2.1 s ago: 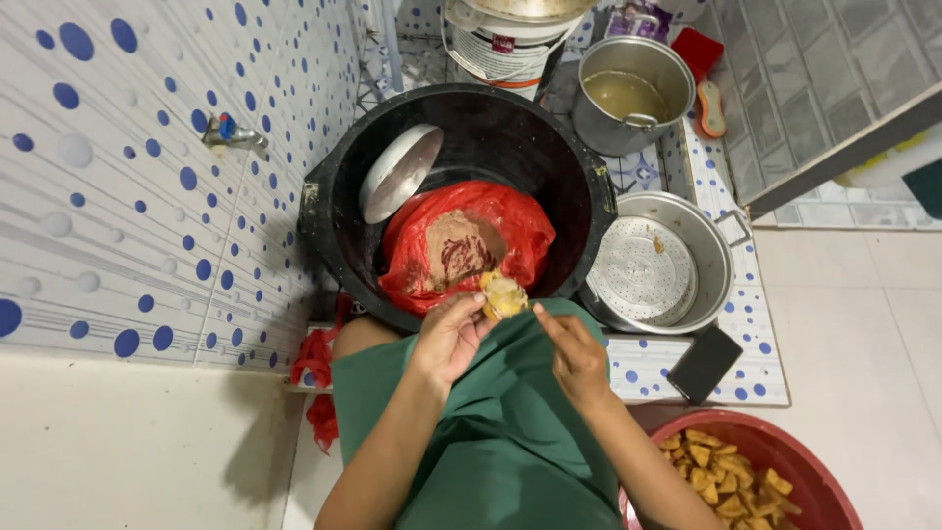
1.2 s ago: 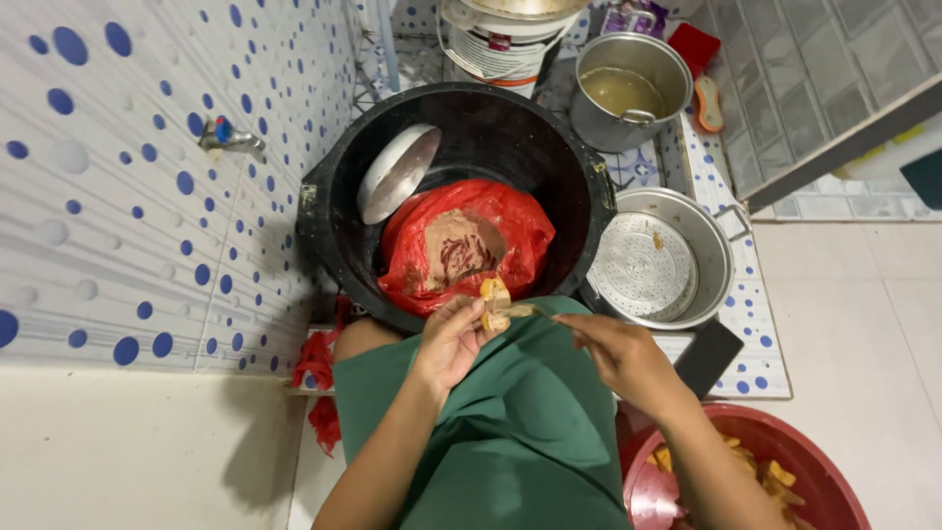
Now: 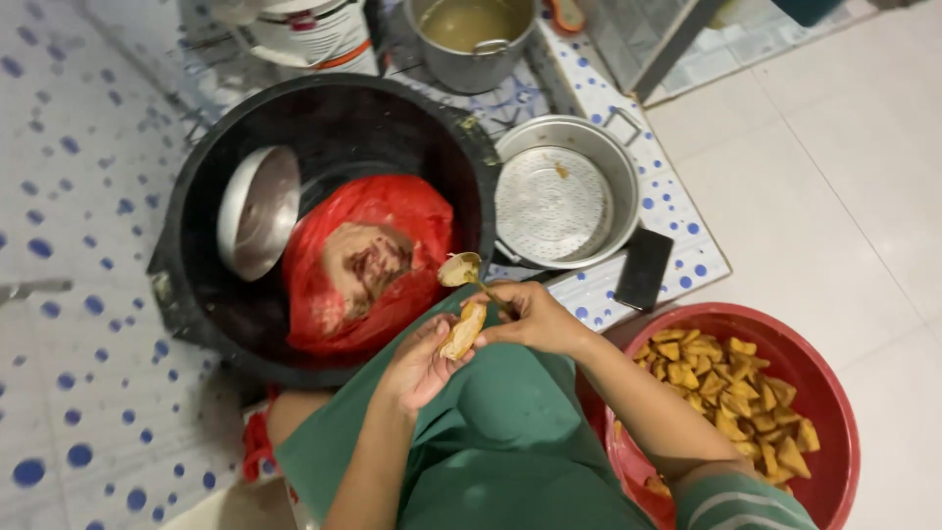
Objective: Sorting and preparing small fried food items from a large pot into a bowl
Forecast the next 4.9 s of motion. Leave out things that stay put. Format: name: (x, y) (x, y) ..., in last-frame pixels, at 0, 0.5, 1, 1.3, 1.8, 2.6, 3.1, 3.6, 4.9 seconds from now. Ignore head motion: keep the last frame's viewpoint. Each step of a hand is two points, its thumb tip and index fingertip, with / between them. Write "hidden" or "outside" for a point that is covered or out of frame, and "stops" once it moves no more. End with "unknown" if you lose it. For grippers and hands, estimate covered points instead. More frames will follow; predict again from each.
gold metal spoon: (484, 289) (580, 201) (676, 252) (725, 375) (685, 376) (564, 356) (538, 419) (503, 414) (378, 237)
fried tofu triangle: (464, 331) (569, 229) stops
fried tofu triangle: hidden hidden hidden hidden (676, 377) (510, 374) (484, 462) (459, 463) (304, 269)
left hand: (447, 325)/(456, 321) (413, 288)/(421, 276) (371, 321)/(379, 303) (364, 327)/(371, 312) (381, 339)/(388, 324) (519, 400)/(496, 365) (483, 472)/(476, 442) (461, 471)/(440, 437) (306, 276)/(302, 273)
right hand: (469, 347)/(462, 308) (565, 238)/(574, 224) (656, 266)/(659, 264) (696, 373)/(704, 373) (683, 368)/(686, 370) (519, 386)/(521, 376) (489, 464)/(497, 443) (459, 466)/(462, 443) (376, 246)/(378, 246)

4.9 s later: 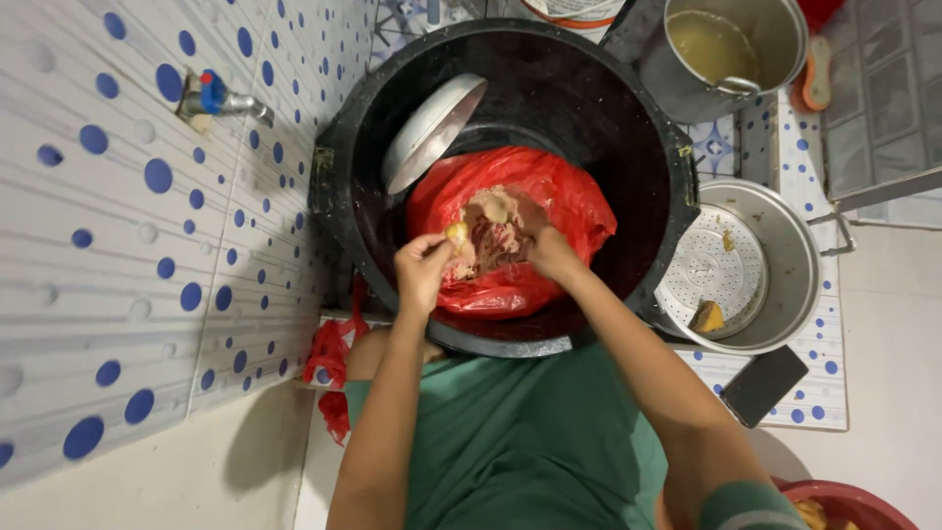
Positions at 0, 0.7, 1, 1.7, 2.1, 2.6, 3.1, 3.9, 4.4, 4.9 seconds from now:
gold metal spoon: (527, 233) (497, 241) (500, 239) (524, 266) (551, 299) (564, 315) (581, 323) (577, 337) (586, 328) (576, 353)
fried tofu triangle: (456, 234) (453, 240) (451, 241) (469, 253) (512, 281) (520, 289) (510, 282) (524, 313) stops
left hand: (456, 242)/(450, 236) (454, 242)/(445, 236) (451, 242)/(442, 236) (468, 256)/(464, 251) (509, 293)/(506, 289) (512, 303)/(515, 300) (515, 295)/(507, 289) (525, 318)/(523, 310) (523, 315)/(522, 315) (520, 317)/(520, 320)
right hand: (522, 242)/(520, 241) (505, 252)/(503, 252) (507, 256)/(508, 262) (553, 286)/(540, 275) (576, 335)/(567, 311) (596, 351)/(577, 323) (610, 349)/(594, 331) (608, 364)/(590, 347) (616, 366)/(600, 345) (611, 387)/(592, 368)

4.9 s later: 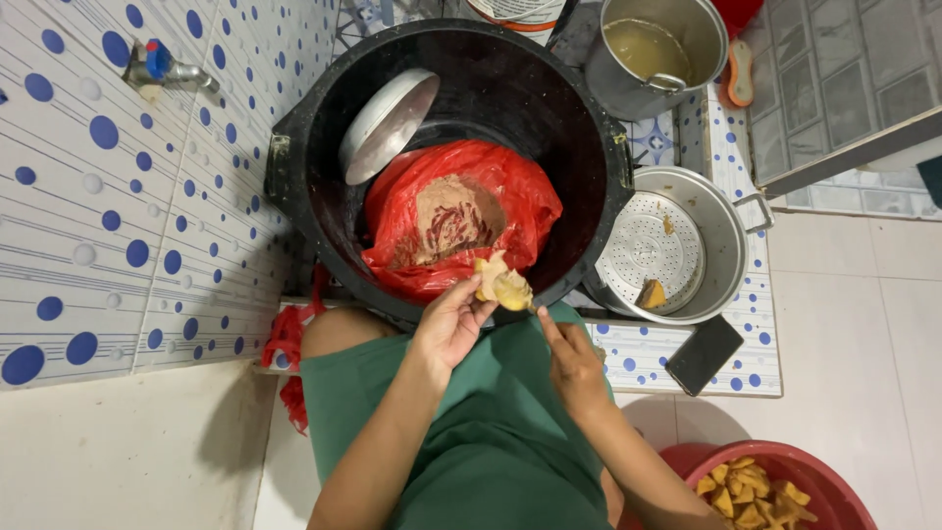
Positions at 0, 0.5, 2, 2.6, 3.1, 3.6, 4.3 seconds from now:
gold metal spoon: (528, 305) (528, 297) (705, 279) (739, 520) (780, 522) (663, 358) (572, 305)
fried tofu triangle: (490, 277) (493, 286) (634, 288) stops
fried tofu triangle: hidden hidden hidden hidden (740, 501) (616, 349) (528, 317)
left hand: (477, 274)/(477, 278) (479, 280)/(481, 280) (493, 302)/(506, 299) (503, 308)/(515, 306) (535, 332)/(546, 329) (591, 360)/(589, 336) (537, 339)/(531, 300)
right hand: (561, 334)/(542, 316) (553, 325)/(535, 306) (681, 304)/(693, 290) (702, 495)/(712, 503) (736, 493)/(749, 500) (612, 362)/(634, 348) (529, 324)/(539, 319)

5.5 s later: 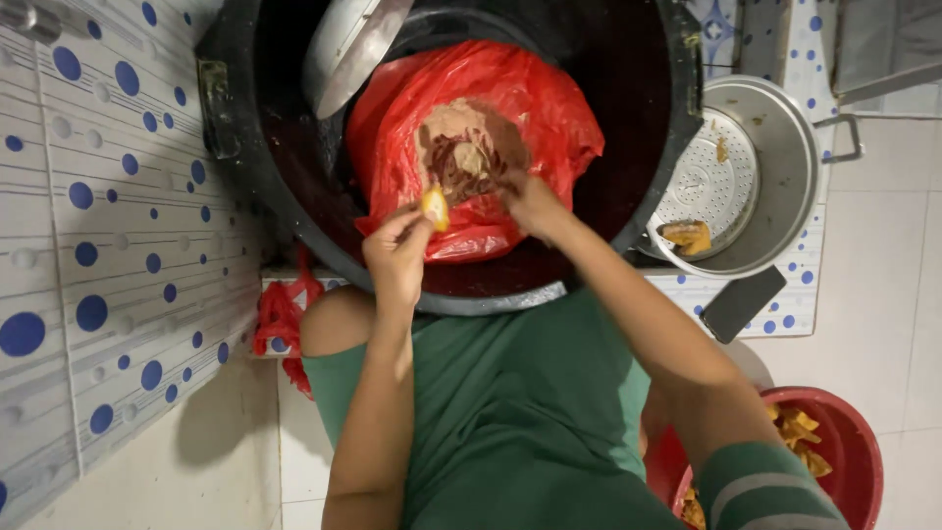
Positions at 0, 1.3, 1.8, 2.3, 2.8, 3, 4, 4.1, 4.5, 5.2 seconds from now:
gold metal spoon: (492, 171) (490, 172) (523, 246) (535, 270) (594, 250) (598, 268) (590, 293) (580, 294) (607, 253) (652, 273)
fried tofu triangle: (434, 208) (415, 200) (479, 227) (499, 255) (475, 229) (488, 232) (508, 259) (517, 268) (529, 301) (611, 308)
left hand: (435, 220)/(429, 211) (409, 209)/(404, 202) (468, 239)/(468, 236) (480, 267)/(485, 264) (460, 245)/(465, 236) (477, 251)/(477, 242) (502, 271)/(498, 252) (512, 277)/(510, 255) (523, 308)/(530, 288) (560, 297)/(580, 299)
right hand: (491, 192)/(497, 184) (512, 188)/(500, 183) (550, 281)/(538, 255) (576, 305)/(550, 278) (627, 292)/(607, 265) (622, 300)/(605, 277) (632, 326)/(600, 301) (623, 327)/(591, 302) (629, 294)/(610, 269) (630, 334)/(641, 300)

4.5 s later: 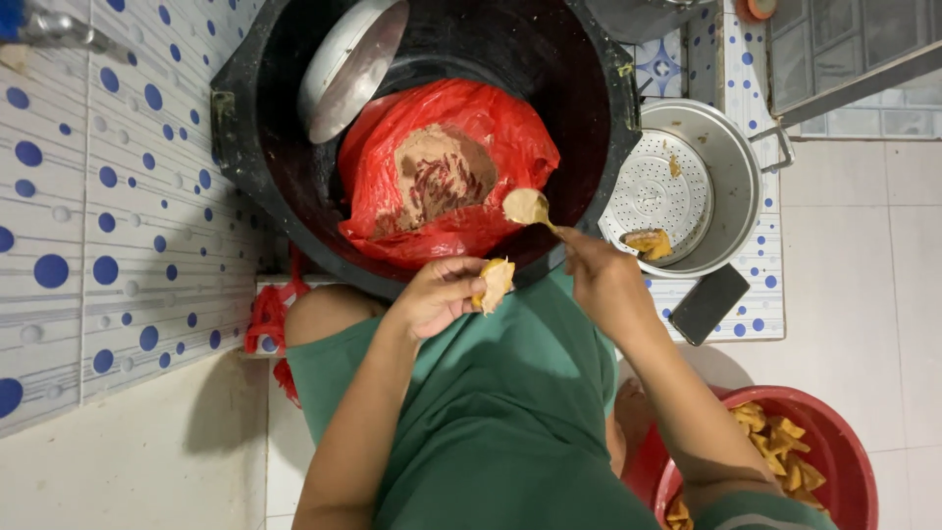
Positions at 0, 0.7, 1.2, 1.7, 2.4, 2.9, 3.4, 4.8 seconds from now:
gold metal spoon: (546, 222) (589, 241) (709, 209) (852, 386) (828, 460) (843, 461) (701, 332) (503, 189)
fried tofu triangle: (493, 284) (563, 282) (681, 237) (690, 235) stops
fried tofu triangle: hidden hidden hidden hidden hidden (794, 415) (616, 336) (461, 229)
left hand: (482, 282)/(490, 266) (513, 270)/(535, 276) (486, 265)/(496, 260) (477, 270)/(490, 261) (515, 280)/(523, 273) (571, 301)/(570, 292) (601, 353)/(597, 320) (454, 230)/(450, 225)
right hand: (568, 258)/(549, 236) (573, 297)/(581, 266) (687, 238)/(701, 236) (794, 374)/(802, 373) (793, 425)/(798, 435) (788, 422)/(803, 430) (640, 348)/(649, 321) (487, 221)/(493, 208)

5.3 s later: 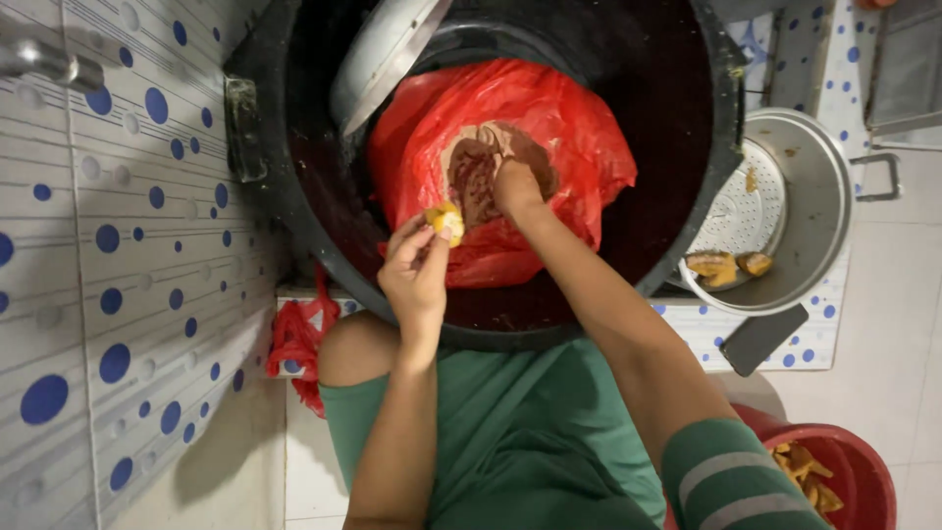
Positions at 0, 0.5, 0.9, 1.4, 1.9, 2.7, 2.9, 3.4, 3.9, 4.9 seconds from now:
gold metal spoon: (499, 159) (491, 172) (528, 197) (546, 254) (570, 270) (584, 299) (593, 299) (601, 265) (582, 288) (615, 291)
fried tofu triangle: (446, 224) (445, 225) (450, 220) (502, 244) (514, 260) (537, 263) (521, 250) (535, 260) (525, 258) (579, 333)
left hand: (446, 233)/(433, 228) (447, 233)/(434, 226) (444, 228)/(437, 220) (489, 250)/(488, 245) (490, 260)/(494, 257) (522, 269)/(513, 259) (512, 256)/(504, 249) (528, 262)/(524, 241) (519, 260)/(514, 241) (559, 314)/(570, 303)
right hand: (495, 178)/(502, 181) (496, 195)/(497, 199) (556, 219)/(539, 212) (579, 283)/(562, 261) (614, 302)/(588, 278) (625, 324)/(597, 305) (630, 320)/(602, 303) (642, 296)/(613, 269) (619, 316)/(592, 296) (607, 372)/(608, 309)

